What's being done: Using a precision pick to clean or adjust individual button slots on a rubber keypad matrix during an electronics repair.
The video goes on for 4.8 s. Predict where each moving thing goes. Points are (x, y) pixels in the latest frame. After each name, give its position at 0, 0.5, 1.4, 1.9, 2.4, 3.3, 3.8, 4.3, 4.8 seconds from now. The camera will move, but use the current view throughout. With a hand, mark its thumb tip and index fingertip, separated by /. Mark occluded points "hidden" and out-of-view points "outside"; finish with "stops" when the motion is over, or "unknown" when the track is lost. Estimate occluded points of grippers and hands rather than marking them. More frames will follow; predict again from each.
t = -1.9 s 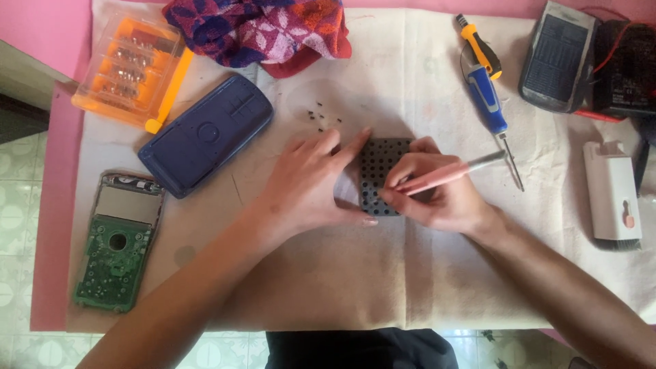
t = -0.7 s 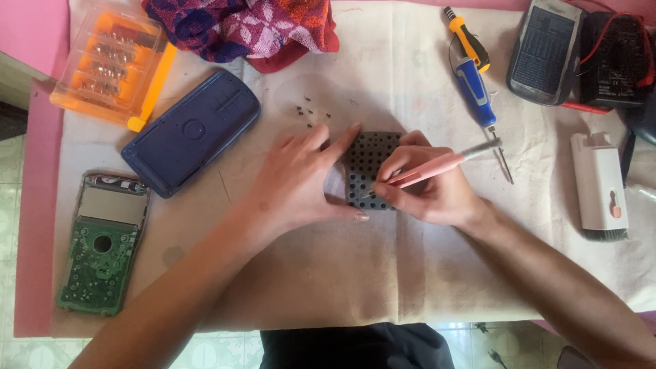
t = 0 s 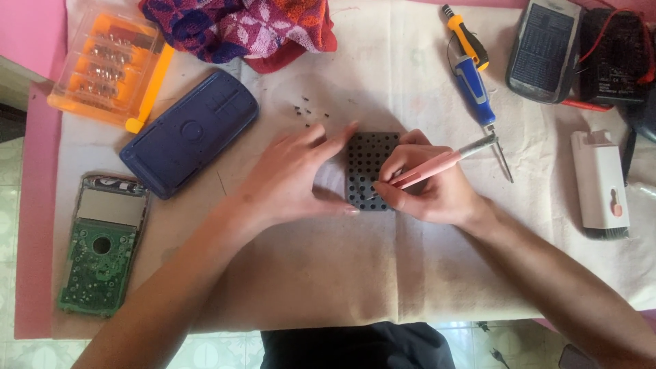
left hand: (361, 217)/(351, 131) (356, 208)/(355, 147) (355, 209)/(352, 124) (337, 140)/(314, 163) (350, 206)/(333, 185) (349, 208)/(335, 187) (352, 194)/(338, 183) stops

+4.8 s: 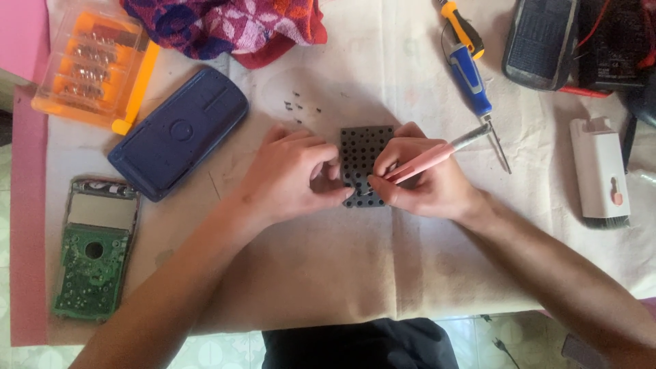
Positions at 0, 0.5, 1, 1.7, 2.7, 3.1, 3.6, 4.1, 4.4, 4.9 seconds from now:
pink precision pick tool: (426, 160) (426, 163) (426, 165) (428, 163) (436, 157) (432, 166) (442, 152) (440, 154) stops
right hand: (368, 183)/(380, 182) (367, 187)/(379, 186) (367, 189)/(379, 187) (368, 188)/(379, 188) (373, 181)/(382, 181) (368, 193)/(376, 188) (382, 176)/(391, 178) (382, 184)/(391, 184) (377, 183)/(388, 181) (378, 178)/(389, 180)

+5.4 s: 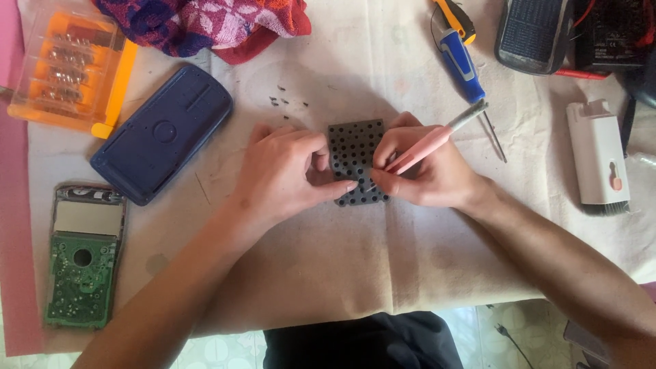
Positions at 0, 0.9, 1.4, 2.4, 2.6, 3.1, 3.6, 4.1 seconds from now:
left hand: (348, 185)/(320, 170) (348, 187)/(319, 171) (348, 187)/(320, 172) (347, 187)/(318, 170) (347, 198)/(322, 173) (351, 206)/(321, 173) stops

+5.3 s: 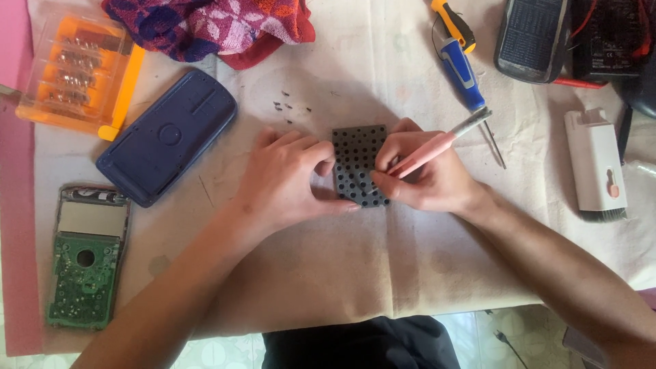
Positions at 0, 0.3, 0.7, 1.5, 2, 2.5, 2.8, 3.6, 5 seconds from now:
right hand: (369, 180)/(381, 180) (377, 175)/(387, 174) (381, 174)/(390, 176) (379, 175)/(388, 176) (377, 180)/(388, 181) (377, 178)/(388, 179) (378, 174)/(388, 178) stops

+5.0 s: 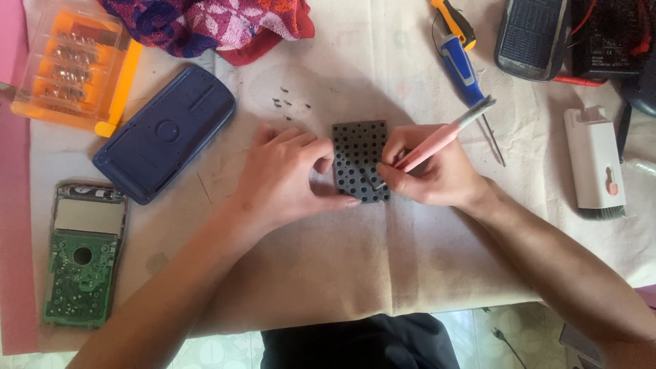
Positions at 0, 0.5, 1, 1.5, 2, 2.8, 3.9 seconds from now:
pink precision pick tool: (435, 142) (433, 144) (434, 143) (435, 145) (454, 126) (441, 136) (441, 137)
left hand: (352, 203)/(322, 175) (354, 205)/(322, 174) (355, 203)/(321, 174) (355, 203)/(323, 174) (355, 208)/(323, 174) (348, 213)/(348, 151) (347, 210)/(348, 151)
right hand: (377, 170)/(388, 174) (376, 173)/(387, 176) (378, 171)/(388, 176) (378, 174)/(389, 177) (395, 159)/(405, 164) (386, 166)/(396, 172) (385, 165)/(398, 174)

